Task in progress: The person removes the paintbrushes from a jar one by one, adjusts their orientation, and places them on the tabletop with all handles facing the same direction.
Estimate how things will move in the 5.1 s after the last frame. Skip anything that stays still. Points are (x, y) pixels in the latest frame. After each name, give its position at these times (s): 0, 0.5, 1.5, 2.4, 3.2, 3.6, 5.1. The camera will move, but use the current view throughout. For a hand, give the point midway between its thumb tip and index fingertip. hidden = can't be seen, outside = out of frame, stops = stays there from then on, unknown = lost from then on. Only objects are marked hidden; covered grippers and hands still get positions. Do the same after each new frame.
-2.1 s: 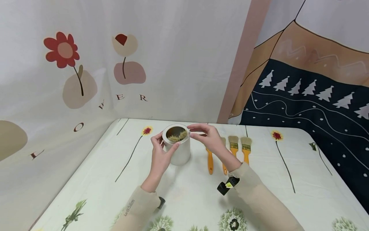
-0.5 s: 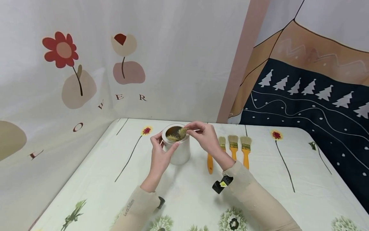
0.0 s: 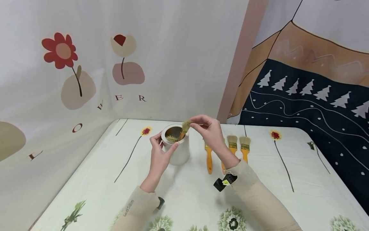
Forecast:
orange-handled paintbrush: (183, 132) (187, 129) (201, 121) (225, 122) (243, 128) (253, 131) (261, 153)
right hand: (185, 123) (192, 116) (210, 107) (234, 109) (252, 112) (260, 114) (260, 131)

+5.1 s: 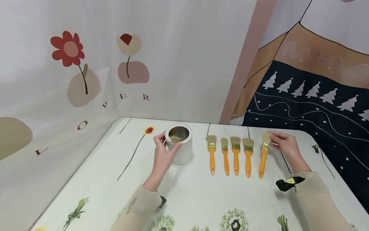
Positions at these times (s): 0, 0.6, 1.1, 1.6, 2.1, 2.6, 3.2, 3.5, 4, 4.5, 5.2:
right hand: (264, 133) (261, 139) (261, 141) (261, 141) (260, 138) (256, 137) (251, 135) (247, 135) (240, 135) (232, 133) (214, 130)

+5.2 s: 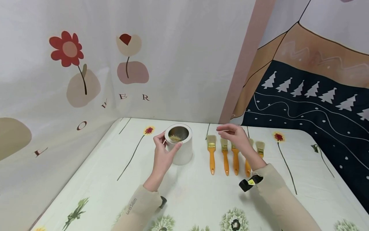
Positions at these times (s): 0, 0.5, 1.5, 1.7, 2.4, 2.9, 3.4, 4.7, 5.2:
orange-handled paintbrush: (175, 139) (175, 139) (175, 139) (175, 139) (173, 137) (172, 137) (171, 137) (178, 132) (183, 129)
right hand: (214, 130) (201, 130) (178, 133) (174, 136) (171, 139) (168, 140) (168, 139) (177, 126) (183, 121)

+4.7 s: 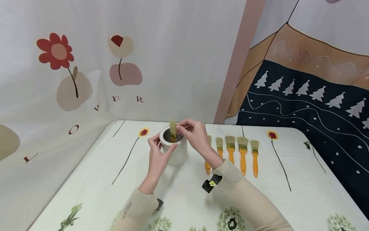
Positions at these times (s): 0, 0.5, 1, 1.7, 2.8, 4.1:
orange-handled paintbrush: (173, 133) (177, 130) (180, 128) (185, 125) (194, 117) hidden
right hand: (171, 128) (177, 122) (183, 118) (189, 115) (202, 108) unknown

